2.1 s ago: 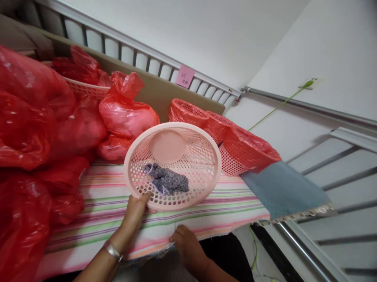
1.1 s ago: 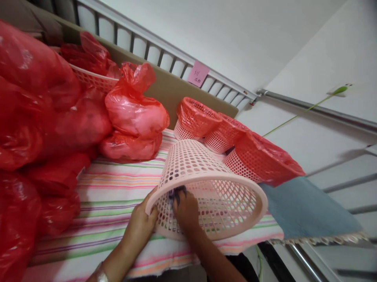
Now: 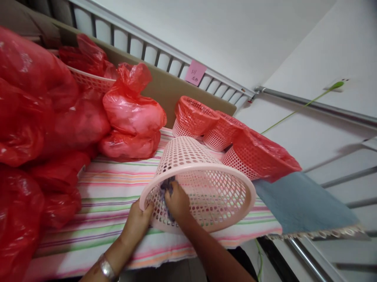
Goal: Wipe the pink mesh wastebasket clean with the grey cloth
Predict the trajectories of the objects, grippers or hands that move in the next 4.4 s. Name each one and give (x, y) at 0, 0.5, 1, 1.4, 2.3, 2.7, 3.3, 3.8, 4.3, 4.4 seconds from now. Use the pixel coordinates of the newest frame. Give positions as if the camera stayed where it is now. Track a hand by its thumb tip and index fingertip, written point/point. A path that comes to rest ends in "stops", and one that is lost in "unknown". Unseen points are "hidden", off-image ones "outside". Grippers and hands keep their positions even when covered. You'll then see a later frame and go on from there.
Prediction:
grey cloth: (167, 190) (170, 190) (172, 189) (169, 198) (165, 213) (173, 187) (170, 196) (171, 192) (166, 187) (165, 193)
left hand: (154, 202)/(155, 202) (157, 200)/(158, 203) (156, 200)/(156, 202) (156, 200)/(160, 195) (155, 200)/(159, 197) (151, 198)/(156, 197) (160, 208)/(157, 221) (160, 206)/(160, 210) (157, 198)/(155, 203) (156, 199)/(154, 207)

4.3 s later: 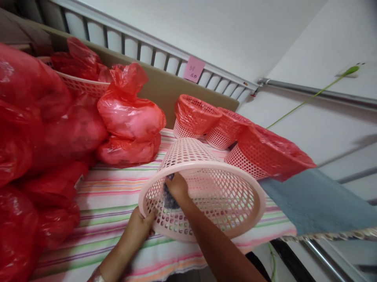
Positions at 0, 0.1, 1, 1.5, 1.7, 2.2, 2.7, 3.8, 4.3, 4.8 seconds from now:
grey cloth: (169, 196) (167, 203) (176, 191) (160, 229) (165, 223) (174, 187) (158, 229) (169, 209) (180, 207) (181, 194)
left hand: (160, 206)/(159, 210) (160, 207)/(158, 215) (156, 210)/(160, 204) (154, 210)/(157, 209) (154, 210)/(156, 208) (157, 207)/(158, 202) (149, 205)/(152, 203) (158, 216)/(157, 227) (159, 215)/(162, 218) (160, 212)/(163, 213)
right hand: (169, 177)/(171, 173) (165, 192)/(165, 183) (174, 172)/(175, 169) (164, 233)/(163, 220) (168, 220)/(167, 208) (172, 168)/(174, 167) (163, 231)/(162, 220) (168, 197)/(170, 189) (177, 183)/(177, 179) (178, 173)/(178, 171)

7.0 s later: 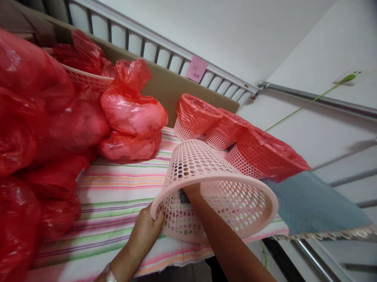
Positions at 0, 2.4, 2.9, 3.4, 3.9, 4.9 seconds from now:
grey cloth: (184, 196) (180, 191) (173, 215) (183, 187) (173, 214) (180, 201)
left hand: (163, 207)/(166, 209) (167, 211)/(167, 218) (168, 212)/(167, 216) (166, 207)/(168, 211) (170, 209)/(166, 219) (172, 209)/(170, 222)
right hand: (180, 176)/(182, 173) (180, 173)/(180, 170) (178, 216)/(177, 207) (184, 169)/(185, 166) (178, 217)/(177, 207) (181, 192)/(183, 185)

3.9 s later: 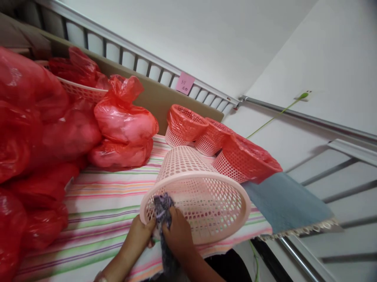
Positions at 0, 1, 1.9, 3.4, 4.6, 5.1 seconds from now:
grey cloth: (164, 219) (171, 207) (172, 197) (160, 217) (157, 223) (170, 196)
left hand: (160, 213)/(157, 224) (162, 213)/(160, 227) (154, 216)/(153, 225) (154, 215)/(152, 232) (156, 217)/(154, 233) (147, 206)/(145, 216)
right hand: (168, 221)/(167, 212) (172, 197)/(174, 190) (173, 178)/(174, 176) (163, 213)/(164, 204) (162, 225)/(160, 214) (171, 181)/(173, 178)

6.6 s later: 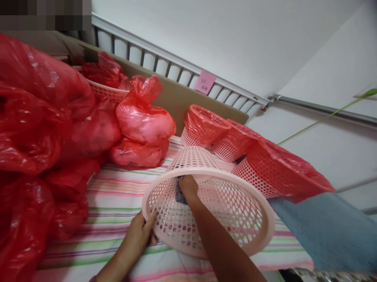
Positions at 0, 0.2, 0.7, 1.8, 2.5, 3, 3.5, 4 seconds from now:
pink mesh wastebasket: (205, 200) (204, 202) (205, 203) (210, 207) (212, 203) (213, 206) (210, 202) (207, 204)
grey cloth: (180, 193) (176, 202) (176, 213) (173, 227) (184, 200) (175, 233) (182, 193) (172, 228)
left hand: (159, 210)/(158, 226) (158, 211)/(158, 225) (161, 214)/(159, 221) (163, 220)/(165, 221) (169, 222)/(168, 240) (168, 220)/(167, 232) (162, 210)/(161, 218) (164, 215)/(161, 235)
right hand: (181, 177)/(183, 176) (176, 193)/(179, 186) (177, 200)/(179, 191) (177, 226)/(176, 213) (183, 181)/(185, 176) (180, 238)/(178, 223) (185, 179)/(187, 179) (173, 223)/(174, 212)

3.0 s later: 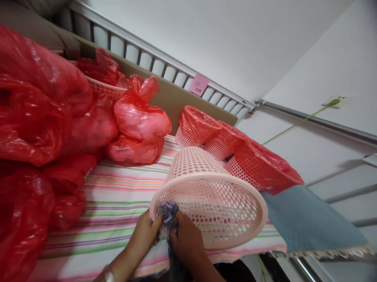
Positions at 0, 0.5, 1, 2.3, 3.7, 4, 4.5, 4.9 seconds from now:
grey cloth: (170, 223) (177, 189) (167, 219) (164, 225) (172, 210) (177, 189) (168, 218) (174, 214)
left hand: (164, 211)/(163, 222) (158, 202)/(158, 210) (160, 207)/(157, 224) (162, 210)/(158, 230) (158, 204)/(155, 221) (158, 198)/(155, 211) (160, 208)/(158, 228) (160, 207)/(160, 217)
right hand: (174, 228)/(173, 215) (180, 175)/(181, 175) (169, 214)/(169, 204) (169, 233)/(169, 220) (173, 198)/(174, 190) (179, 174)/(180, 174) (171, 213)/(171, 202) (176, 204)/(176, 195)

